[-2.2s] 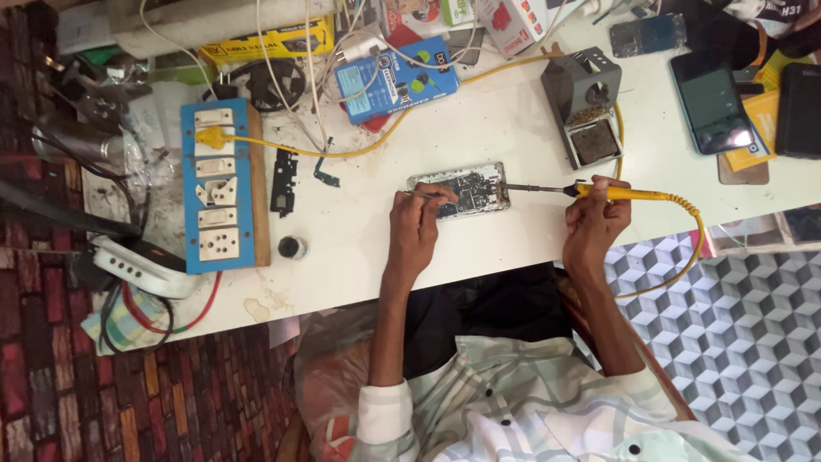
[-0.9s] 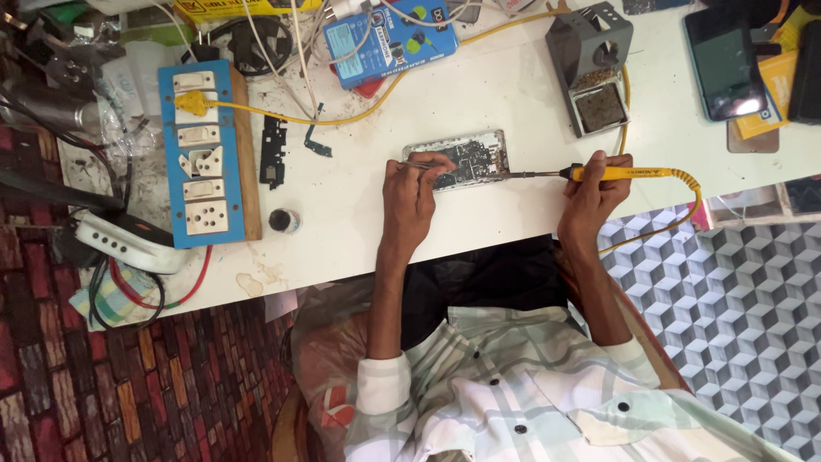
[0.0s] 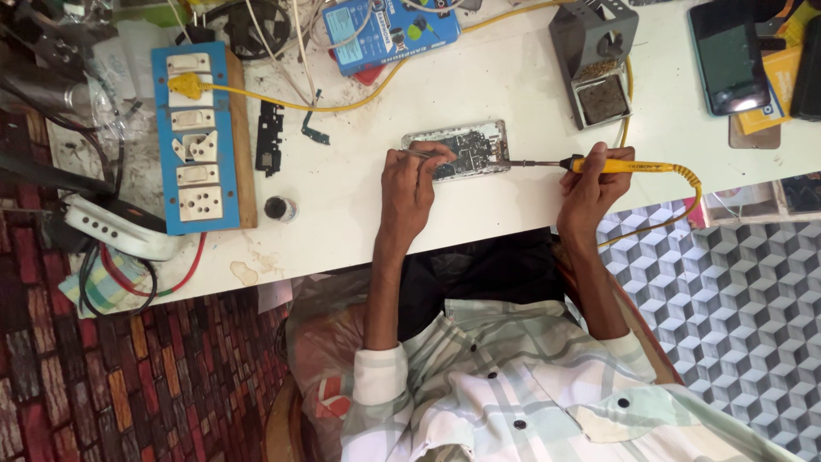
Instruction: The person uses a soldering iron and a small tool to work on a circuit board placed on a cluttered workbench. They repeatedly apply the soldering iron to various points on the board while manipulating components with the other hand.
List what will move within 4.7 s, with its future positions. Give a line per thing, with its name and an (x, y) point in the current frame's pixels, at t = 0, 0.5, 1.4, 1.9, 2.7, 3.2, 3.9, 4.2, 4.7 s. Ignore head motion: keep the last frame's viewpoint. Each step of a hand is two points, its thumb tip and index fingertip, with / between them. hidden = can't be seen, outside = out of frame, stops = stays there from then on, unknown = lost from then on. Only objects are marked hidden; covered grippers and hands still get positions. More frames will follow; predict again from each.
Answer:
metal tweezers: (419, 154) (421, 156) (421, 155) (421, 153) (411, 140) (432, 123) (404, 162) stops
opened phone with exposed circuit board: (457, 151) (457, 151) (457, 151) (457, 151) (457, 151) (457, 156) (441, 169) stops
left hand: (434, 156)/(441, 159) (435, 159)/(439, 170) (434, 157)/(444, 164) (434, 155)/(445, 165) (421, 134)/(434, 131) (439, 120)/(451, 121) (408, 154)/(422, 153) (412, 152)/(424, 150) (419, 160)/(428, 161)
right hand: (603, 144)/(596, 161) (605, 144)/(600, 161) (607, 146)/(601, 161) (603, 142)/(598, 157) (609, 140)/(603, 141) (609, 142)/(603, 147) (603, 143)/(596, 154) stops

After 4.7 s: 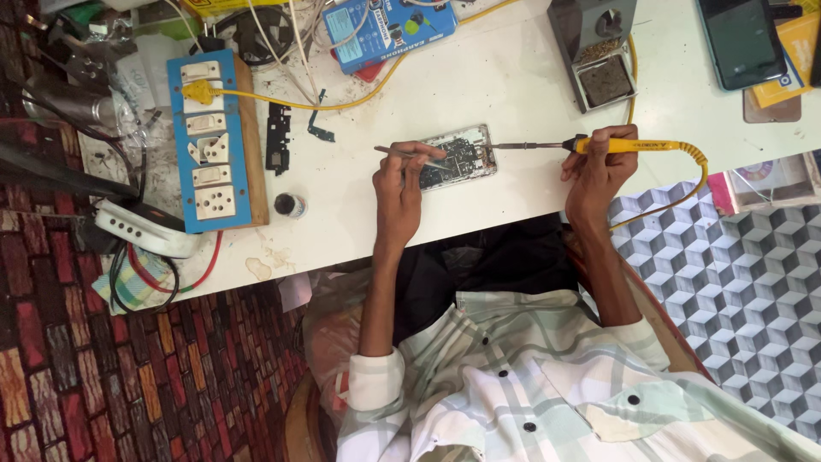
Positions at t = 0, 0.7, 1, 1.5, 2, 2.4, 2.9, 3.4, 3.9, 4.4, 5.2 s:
yellow soldering iron: (594, 146) (594, 143) (588, 145) (577, 148) stops
left hand: (419, 152)/(430, 153) (425, 163)/(436, 166) (421, 162)/(426, 166) stops
right hand: (604, 128)/(599, 138) (601, 127)/(597, 136) (588, 125)/(587, 142) (578, 127)/(577, 146) (576, 131)/(577, 149) stops

